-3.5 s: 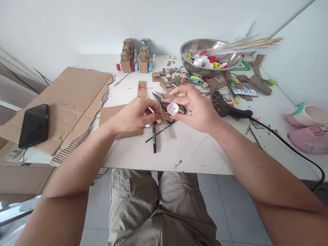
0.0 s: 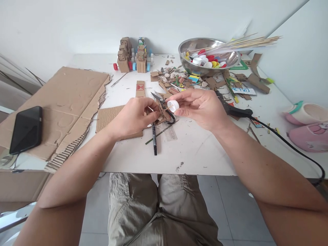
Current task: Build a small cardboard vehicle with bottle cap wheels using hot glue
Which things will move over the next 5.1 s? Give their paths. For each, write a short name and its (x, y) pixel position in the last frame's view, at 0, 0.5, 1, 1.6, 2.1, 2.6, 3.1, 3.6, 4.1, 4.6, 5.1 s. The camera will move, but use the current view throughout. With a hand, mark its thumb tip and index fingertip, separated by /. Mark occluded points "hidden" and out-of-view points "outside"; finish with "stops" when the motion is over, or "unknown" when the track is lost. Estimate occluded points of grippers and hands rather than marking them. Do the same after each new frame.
black hot glue gun: (226, 107) (226, 107) (226, 107) (221, 105) (219, 104) (238, 57) (206, 92) (202, 95) (202, 96) (204, 95) (206, 94)
small cardboard chassis with skewer axle: (163, 112) (164, 112) (162, 111) (153, 106) (144, 95) (143, 94) (143, 94) (146, 96) stops
white bottle cap: (173, 106) (173, 106) (171, 106) (164, 98) (153, 89) (152, 89) (152, 86) (154, 89) stops
left hand: (158, 115)/(159, 118) (158, 115)/(157, 117) (154, 112)/(154, 115) (147, 104)/(147, 109) (138, 97)/(138, 99) (137, 95)/(137, 98) (136, 96)/(138, 98) (138, 98)/(139, 100) stops
right hand: (170, 115)/(166, 103) (164, 114)/(164, 103) (162, 112)/(161, 103) (187, 90)/(187, 72) (230, 113)/(217, 105) (210, 69)/(211, 76) (195, 99)/(184, 111) (182, 102)/(179, 112) (181, 103)/(181, 112) (182, 103)/(179, 112) (191, 102)/(184, 113)

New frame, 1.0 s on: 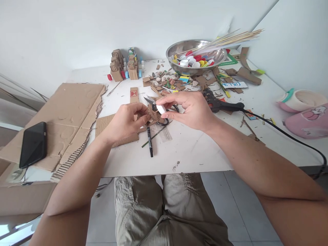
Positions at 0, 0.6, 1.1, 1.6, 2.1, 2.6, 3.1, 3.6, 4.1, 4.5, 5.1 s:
black hot glue gun: (216, 103) (213, 102) (212, 101) (215, 58) (190, 93) (189, 96) (189, 96) (190, 95) stops
small cardboard chassis with skewer axle: (154, 115) (147, 110) (137, 101) (136, 101) (136, 100) (138, 102) stops
white bottle cap: (161, 109) (156, 102) (145, 95) (143, 95) (143, 93) (145, 94) stops
left hand: (147, 116)/(148, 119) (140, 109)/(141, 114) (132, 103)/(132, 105) (130, 102)/(131, 105) (129, 103)/(131, 104) (132, 105)/(132, 106) (131, 106)/(132, 106) (130, 104)/(133, 106) stops
right hand: (154, 116)/(152, 107) (176, 92)/(174, 76) (223, 109)/(210, 102) (191, 72)/(197, 77) (178, 101)/(175, 112) (170, 104)/(172, 114) (169, 105)/(173, 113) (170, 105)/(172, 113) (176, 104)/(176, 114) (174, 103)/(176, 114) (177, 103)/(177, 115)

